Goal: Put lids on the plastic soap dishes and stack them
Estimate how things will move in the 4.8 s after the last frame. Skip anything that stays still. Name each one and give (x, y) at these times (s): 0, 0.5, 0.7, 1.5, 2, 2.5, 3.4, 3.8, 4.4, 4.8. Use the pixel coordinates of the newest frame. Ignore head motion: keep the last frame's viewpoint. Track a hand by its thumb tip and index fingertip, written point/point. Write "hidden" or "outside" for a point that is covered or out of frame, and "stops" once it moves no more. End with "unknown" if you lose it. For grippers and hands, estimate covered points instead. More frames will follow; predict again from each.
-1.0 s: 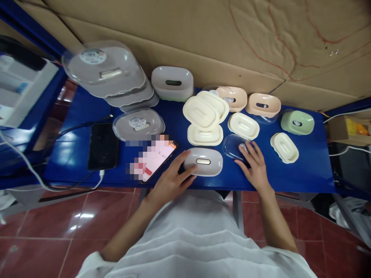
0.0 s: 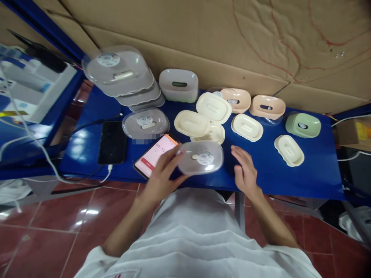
grey soap dish: (200, 158) (141, 121) (138, 115) stops
clear lid with sticker: (201, 156) (141, 117) (138, 112) stops
cream drain tray: (211, 134) (212, 139) (215, 140) (215, 140) (215, 140) (212, 148) (206, 160) (209, 159) hidden hidden
cream drain tray: (247, 127) (247, 127) (247, 127) (247, 127) (247, 127) (247, 127) (248, 125) (254, 137) stops
peach soap dish: (268, 107) (268, 107) (268, 107) (268, 107) (268, 107) (268, 107) (268, 107) (269, 106) (208, 158) (205, 159)
left hand: (188, 171)/(185, 151) (142, 137)/(115, 111) (141, 138)/(103, 110) (163, 166)/(145, 149) (166, 164)/(155, 148) (179, 167)/(175, 150) (198, 172)/(201, 169) (200, 171)/(205, 166) (197, 171)/(203, 163) (196, 172)/(200, 164)
right hand: (232, 166)/(229, 151) (214, 159)/(209, 148) (217, 160)/(213, 150) (216, 160)/(212, 150) (216, 160)/(212, 149) (211, 158)/(205, 150) (244, 141)/(244, 128) (270, 115)/(266, 111) (212, 174)/(202, 168) (223, 144)/(215, 134)

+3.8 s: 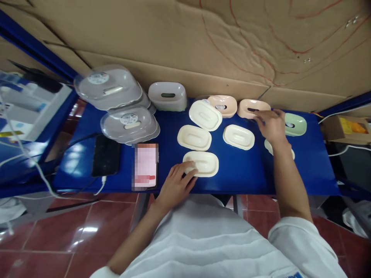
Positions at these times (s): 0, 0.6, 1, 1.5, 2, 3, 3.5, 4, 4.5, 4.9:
cream drain tray: (205, 115) (205, 115) (205, 115) (222, 122) (229, 147) (229, 147) (229, 147) (229, 147) (231, 153) (230, 159)
peach soap dish: (254, 109) (199, 162) (197, 164) (197, 165) (195, 164) (194, 165) (196, 166) (138, 132) (113, 118) (114, 117)
clear lid with sticker: (205, 101) (205, 101) (205, 101) (205, 101) (209, 110) (194, 162) (196, 164) (136, 129) (110, 113) (111, 113)
left hand: (193, 176)/(197, 171) (190, 176)/(195, 168) (189, 177)/(192, 169) (190, 178)/(192, 169) (189, 177)/(192, 169) (190, 176)/(181, 156) (190, 176)/(188, 159) (144, 153)/(117, 137) (125, 137)/(71, 112) (163, 151)/(159, 136)
right hand: (256, 117)/(253, 113) (205, 178)/(194, 173) (212, 148)/(204, 139) (234, 121)/(232, 115) (208, 123)/(207, 97) (197, 177)/(187, 162) (198, 177)/(189, 163) (199, 165)/(200, 141) (226, 167)/(224, 158) (203, 136)/(195, 124)

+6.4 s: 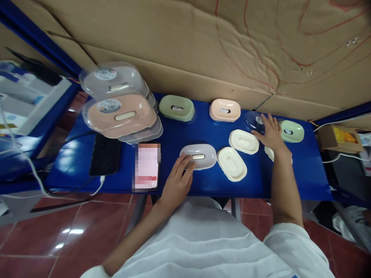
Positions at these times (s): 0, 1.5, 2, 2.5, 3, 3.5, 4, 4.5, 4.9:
cream drain tray: (232, 164) (232, 164) (232, 164) (232, 164) (224, 166) (199, 172) hidden hidden hidden
grey soap dish: (198, 157) (192, 160) (183, 110) stops
green soap dish: (177, 108) (184, 106) (205, 158) (215, 137) (216, 133) (215, 134) (200, 168) (193, 168) (189, 165)
clear lid with sticker: (256, 122) (194, 156) (183, 104) stops
clear lid with sticker: hidden hidden hidden (197, 159) (187, 142) (187, 142) (187, 142) (187, 142) (194, 147)
left hand: (190, 173)/(198, 163) (180, 172)/(190, 160) (185, 162)/(200, 144) (191, 172)/(197, 165) (199, 175)/(212, 164) (190, 184)/(195, 180) (190, 181)/(200, 174) (186, 184)/(192, 177) (183, 179)/(185, 165)
right hand: (251, 130)/(258, 115) (186, 121)/(187, 104) (208, 172)/(206, 156) (222, 158)/(226, 142) (240, 160)/(238, 148) (217, 152)/(217, 141) (217, 184)/(206, 178) (204, 157)/(196, 147) (207, 158)/(201, 144)

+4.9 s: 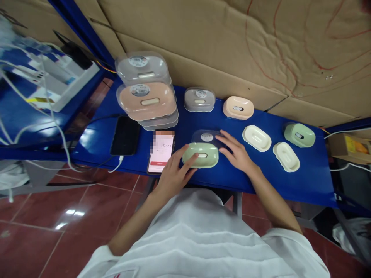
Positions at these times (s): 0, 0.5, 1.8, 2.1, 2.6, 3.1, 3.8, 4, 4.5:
cream drain tray: (257, 138) (257, 138) (257, 138) (244, 141) hidden hidden hidden hidden hidden
peach soap dish: (238, 107) (238, 107) (215, 145) (210, 136) (215, 149) (208, 148) stops
green soap dish: (201, 155) (201, 152) (202, 94) stops
clear lid with sticker: (207, 139) (201, 150) (202, 88) stops
clear lid with sticker: hidden hidden (238, 110) (238, 110) (238, 110) (235, 111) (207, 145) stops
left hand: (194, 167)/(198, 154) (196, 163)/(198, 151) (209, 160)/(216, 152) (204, 153)/(210, 145) (204, 162)/(212, 156) (201, 160)/(201, 153) (203, 159)/(195, 138) stops
right hand: (218, 150)/(213, 137) (211, 165)/(204, 152) (227, 155)/(224, 145) (240, 155)/(238, 146) (224, 165)/(218, 156) (236, 123)/(238, 111) (211, 162)/(206, 149) (212, 162)/(207, 149) (215, 164)/(207, 153)

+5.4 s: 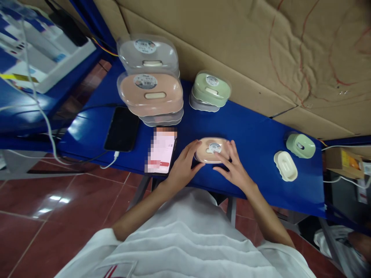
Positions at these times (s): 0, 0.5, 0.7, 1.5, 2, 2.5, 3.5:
cream drain tray: (285, 166) (285, 166) (285, 166) (218, 149) (210, 153) hidden hidden
peach soap dish: (212, 151) (215, 79) stops
green soap dish: (301, 145) (301, 145) (301, 145) (303, 144) (234, 150) (219, 152) (217, 154)
clear lid with sticker: (213, 148) (217, 73) stops
clear lid with sticker: hidden hidden hidden hidden (309, 143) (303, 141) (223, 151)
left hand: (204, 162)/(202, 142) (200, 160)/(199, 142) (200, 161)/(201, 144) (213, 169)/(222, 161) (208, 162)/(218, 152) (207, 164)/(215, 155) (208, 163)/(207, 142)
right hand: (217, 166)/(216, 154) (219, 95)/(225, 71) (232, 107)/(248, 77) (291, 150)/(299, 140) (230, 162)/(226, 154) (280, 141)/(288, 133) (211, 166)/(212, 151)

